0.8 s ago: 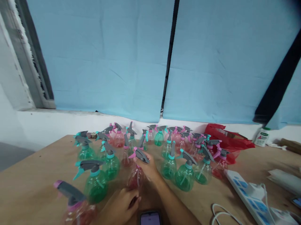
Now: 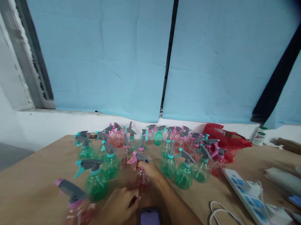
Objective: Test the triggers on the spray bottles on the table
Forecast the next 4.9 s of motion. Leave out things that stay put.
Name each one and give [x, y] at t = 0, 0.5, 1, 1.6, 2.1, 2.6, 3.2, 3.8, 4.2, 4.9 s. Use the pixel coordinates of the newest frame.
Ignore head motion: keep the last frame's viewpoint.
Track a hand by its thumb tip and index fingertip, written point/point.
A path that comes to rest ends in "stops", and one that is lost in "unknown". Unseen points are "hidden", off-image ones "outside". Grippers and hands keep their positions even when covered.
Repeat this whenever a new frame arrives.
pink spray bottle: [141, 174] [142, 174] [148, 171] [149, 171] [148, 170] [152, 161] [155, 152] [156, 148] stops
green spray bottle: [169, 164] [169, 164] [169, 164] [169, 164] [169, 164] [169, 164] [169, 164] [169, 164] [169, 163] [156, 165]
right hand: [139, 166]/[131, 166] [138, 164]/[133, 166] [146, 162]/[141, 163] [146, 161]/[140, 160] [146, 159]/[142, 161] unknown

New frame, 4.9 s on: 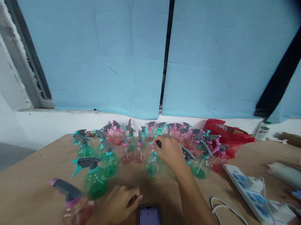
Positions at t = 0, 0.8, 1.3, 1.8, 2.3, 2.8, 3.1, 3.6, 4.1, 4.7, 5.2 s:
green spray bottle: [153, 162] [139, 169] [141, 170] [147, 169] [147, 168] [147, 168] [147, 168] [147, 168] [147, 168] [147, 169] [143, 169]
right hand: [156, 142]/[155, 144] [134, 155]/[133, 153] [137, 159]/[130, 157] [144, 157]/[136, 151] [143, 156]/[137, 151] [142, 156]/[137, 153] [142, 154]/[136, 152] [142, 156]/[137, 152] [143, 156]/[137, 152] [142, 156]/[137, 152] [141, 152]/[139, 150]

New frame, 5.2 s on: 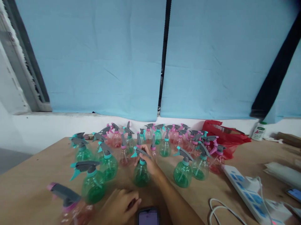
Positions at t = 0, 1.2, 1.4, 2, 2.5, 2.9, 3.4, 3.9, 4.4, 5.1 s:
green spray bottle: [142, 171] [164, 161] [165, 162] [168, 161] stops
green spray bottle: [183, 171] [183, 171] [183, 171] [184, 169] [186, 182] [145, 169] [142, 169] [144, 170] [147, 171] [148, 170]
right hand: [139, 154]/[138, 152] [166, 143]/[165, 140] [166, 144]/[166, 143] [172, 141]/[173, 144] [181, 161]/[183, 165] [149, 155]/[148, 158] [138, 153]/[137, 149] [141, 161]/[134, 157] [143, 160]/[137, 154] [142, 158]/[138, 154]

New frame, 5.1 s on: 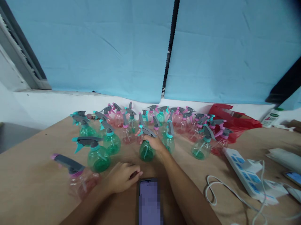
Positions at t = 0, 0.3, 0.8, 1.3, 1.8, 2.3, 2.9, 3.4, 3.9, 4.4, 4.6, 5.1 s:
green spray bottle: [147, 148] [147, 148] [147, 147] [147, 148] [147, 147] [149, 146] [167, 153] [176, 152] stops
pink spray bottle: [82, 181] [82, 181] [82, 181] [82, 181] [82, 181] [82, 181] [82, 181] [82, 181] [82, 181] [116, 165] [130, 158] [148, 149]
left hand: [141, 172]/[134, 178] [140, 172]/[135, 178] [140, 172]/[134, 178] [141, 172]/[134, 178] [141, 172]/[134, 179] [143, 173]/[136, 179] [143, 172]/[138, 179] [132, 185]/[134, 188] unknown
right hand: [142, 137]/[138, 133] [143, 138]/[138, 133] [142, 137]/[138, 132] [142, 136]/[138, 131] [141, 136]/[137, 131] [142, 130]/[143, 131] [172, 135]/[172, 134] [181, 139]/[181, 136] [185, 143]/[184, 137] [130, 172]/[128, 145] [126, 154]/[124, 136] [142, 136]/[140, 136]

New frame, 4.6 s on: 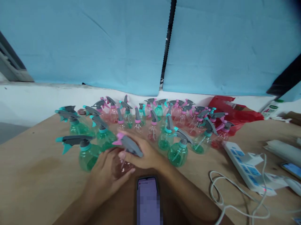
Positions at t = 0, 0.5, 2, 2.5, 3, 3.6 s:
pink spray bottle: [125, 159] [146, 147] stops
left hand: [131, 168]/[123, 152] [137, 163]/[132, 169] [136, 170]/[132, 173] stops
right hand: [120, 156]/[117, 135] [138, 133]/[136, 133] [142, 138]/[141, 137] stops

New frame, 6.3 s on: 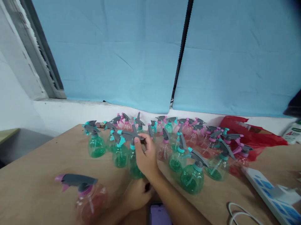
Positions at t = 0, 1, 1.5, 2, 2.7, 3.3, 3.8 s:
green spray bottle: [135, 160] [157, 163] [156, 164] [157, 166] stops
right hand: [137, 139]/[136, 137] [150, 147]/[151, 148] [152, 154]/[147, 150] stops

